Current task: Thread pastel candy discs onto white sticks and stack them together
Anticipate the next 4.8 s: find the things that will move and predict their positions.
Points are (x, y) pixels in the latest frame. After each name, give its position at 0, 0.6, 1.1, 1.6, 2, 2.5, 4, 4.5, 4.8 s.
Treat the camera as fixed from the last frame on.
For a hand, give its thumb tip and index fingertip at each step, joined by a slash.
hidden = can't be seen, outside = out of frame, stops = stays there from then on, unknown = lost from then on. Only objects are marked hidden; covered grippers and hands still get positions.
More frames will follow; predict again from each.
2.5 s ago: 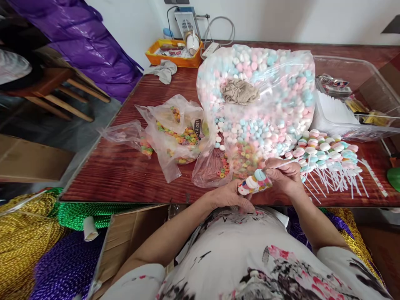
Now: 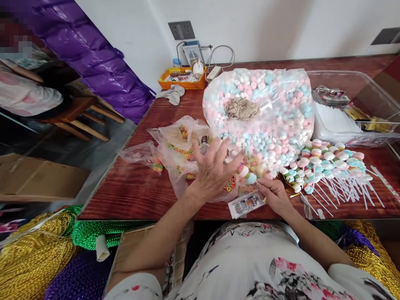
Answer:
pastel candy skewer on a white stick: (243, 171) (241, 176) (234, 179) (232, 183) (236, 179) (230, 182) (231, 180) (230, 176) (231, 175)
clear printed candy wrapper: (206, 150) (204, 155) (203, 158) (207, 158) (209, 157) (205, 164) (213, 162) (203, 166) (204, 166)
left hand: (237, 171)/(235, 163) (215, 149)/(222, 164) (212, 154)/(221, 167) (216, 159)/(224, 171) (215, 155)/(225, 168) (223, 165)/(225, 170) (238, 171)/(234, 182) (205, 155)/(214, 168) (202, 158)/(216, 164)
right hand: (257, 184)/(253, 193) (254, 190)/(251, 198) (251, 195)/(246, 196) (246, 197)/(244, 209) (258, 191)/(249, 183) (249, 197)/(241, 189) (240, 189)/(242, 199) (248, 186)/(242, 181) (255, 185)/(245, 179)

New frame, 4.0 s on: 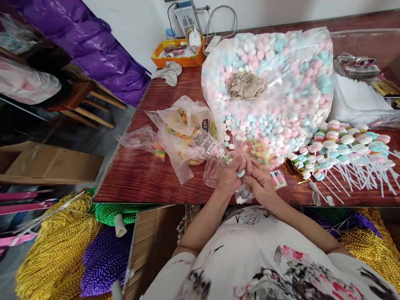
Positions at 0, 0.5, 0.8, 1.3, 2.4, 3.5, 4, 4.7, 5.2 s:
pastel candy skewer on a white stick: (234, 167) (233, 162) (234, 161) (231, 167) (228, 169) (226, 170) (226, 170) (225, 170) (239, 159)
clear printed candy wrapper: (213, 148) (202, 152) (204, 152) (203, 153) (201, 155) (198, 160) (198, 162) (201, 164) (218, 159)
left hand: (241, 157)/(236, 168) (203, 140)/(214, 154) (202, 143)/(216, 149) (197, 144)/(213, 155) (208, 147)/(221, 160) (211, 158)/(225, 163) (207, 151)/(219, 161) (212, 158)/(227, 168) (236, 189)/(232, 177)
right hand: (244, 175)/(246, 186) (253, 172)/(246, 168) (260, 172)/(249, 166) (254, 175)/(248, 175) (253, 176)/(245, 173) (243, 179)/(244, 187) (249, 172)/(242, 171) (243, 175)/(238, 176) (256, 164)/(253, 166)

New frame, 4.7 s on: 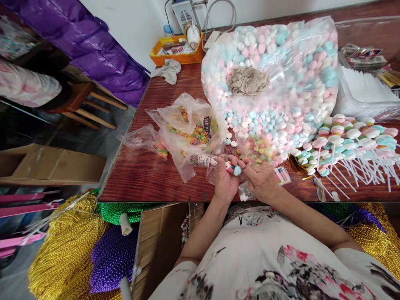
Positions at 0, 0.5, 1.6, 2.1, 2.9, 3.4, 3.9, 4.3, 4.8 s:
pastel candy skewer on a white stick: (229, 167) (242, 155) (239, 178) (239, 194) (234, 182) (235, 181) (235, 178) (231, 173) (223, 178)
clear printed candy wrapper: (205, 161) (222, 155) (236, 180) (234, 197) (229, 183) (232, 182) (232, 179) (226, 174) (213, 177)
left hand: (216, 154)/(231, 165) (241, 185)/(236, 174) (249, 186)/(240, 183) (243, 220)/(234, 210) (243, 206)/(246, 186) (247, 195)/(241, 191) (244, 187)/(239, 185) (239, 181)/(231, 173) (227, 180)/(226, 187)
right hand: (247, 171)/(242, 173) (260, 160)/(257, 163) (258, 175)/(256, 177) (255, 193)/(259, 189) (252, 178)/(248, 179) (253, 178)/(251, 178) (249, 173)/(249, 175) (249, 170)/(249, 172) (244, 182)/(240, 180)

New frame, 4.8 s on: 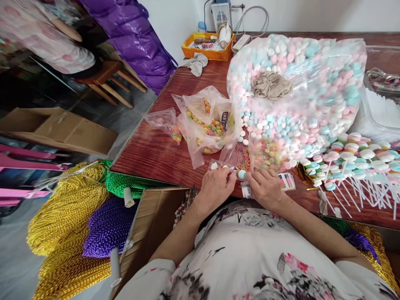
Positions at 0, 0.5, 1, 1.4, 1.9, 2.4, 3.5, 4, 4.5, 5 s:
pastel candy skewer on a white stick: (231, 171) (231, 175) (232, 180) (240, 176) (255, 179) (249, 179) (246, 189) (247, 184) (244, 177) (243, 176)
clear printed candy wrapper: (222, 167) (221, 172) (221, 180) (232, 175) (251, 180) (246, 180) (242, 188) (244, 184) (241, 177) (241, 176)
left hand: (235, 173)/(232, 180) (233, 181)/(232, 185) (247, 194)/(244, 192) (253, 193)/(251, 196) (259, 193)/(255, 191) (246, 179)/(244, 177) (257, 200)/(245, 197) (257, 200)/(255, 190) (241, 174)/(239, 174) (246, 184)/(244, 173)
right hand: (250, 178)/(247, 175) (253, 184)/(251, 185) (253, 186)/(253, 188) (260, 184)/(258, 185) (275, 183)/(270, 182) (265, 181)/(263, 185) (262, 194)/(262, 196) (260, 186)/(263, 189) (269, 184)/(267, 187) (259, 180)/(256, 182)

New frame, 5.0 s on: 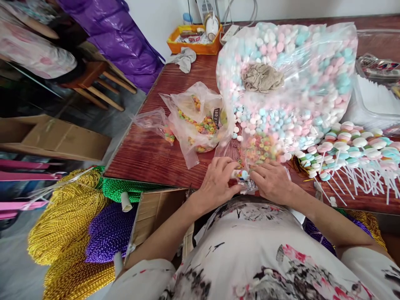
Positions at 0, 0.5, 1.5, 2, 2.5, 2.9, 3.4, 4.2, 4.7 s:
pastel candy skewer on a white stick: (238, 173) (233, 177) (229, 177) (226, 178) (228, 180) (238, 175) (240, 186) (245, 166) (243, 171)
clear printed candy wrapper: (235, 173) (224, 176) (222, 173) (218, 175) (221, 178) (235, 175) (235, 191) (243, 170) (241, 174)
left hand: (241, 180)/(238, 170) (239, 189)/(237, 197) (237, 191)/(237, 193) (231, 187)/(229, 191) (236, 191)/(236, 198) (241, 189)/(240, 184) (248, 174)/(249, 178) (241, 167)/(247, 161) (244, 171)/(250, 173)
right hand: (253, 176)/(251, 178) (251, 189)/(250, 189) (245, 191)/(244, 191) (243, 194)/(243, 194) (243, 193)/(245, 195) (252, 180)/(253, 184) (257, 173)/(254, 172) (253, 166)/(257, 161) (250, 177)/(249, 175)

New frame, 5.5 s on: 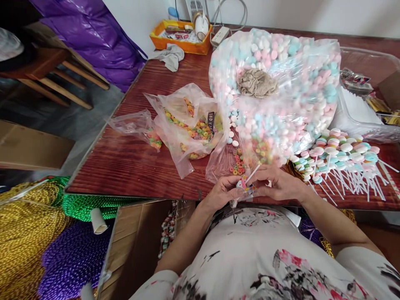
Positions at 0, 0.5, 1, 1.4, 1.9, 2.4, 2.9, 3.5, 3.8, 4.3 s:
pastel candy skewer on a white stick: (241, 186) (236, 190) (236, 193) (240, 196) (241, 192) (243, 187) (244, 188) (247, 193) (247, 181) (246, 186)
clear printed candy wrapper: (239, 191) (234, 197) (235, 195) (239, 197) (240, 193) (243, 189) (242, 192) (246, 200) (247, 186) (245, 192)
left hand: (244, 192)/(247, 189) (241, 199)/(247, 199) (243, 218)/(249, 196) (249, 216)/(256, 177) (249, 209)/(254, 183) (250, 198)/(254, 179) (249, 190)/(252, 192) (251, 176)/(252, 184) (247, 167)/(254, 163) (247, 177)/(251, 177)
right hand: (255, 191)/(247, 190) (254, 187)/(241, 192) (253, 198)/(243, 197) (246, 199)/(245, 196) (259, 198)/(262, 195) (248, 192)/(247, 185) (254, 189)/(256, 187) (255, 176)/(250, 170) (250, 178)/(249, 178) (251, 178)/(246, 180)

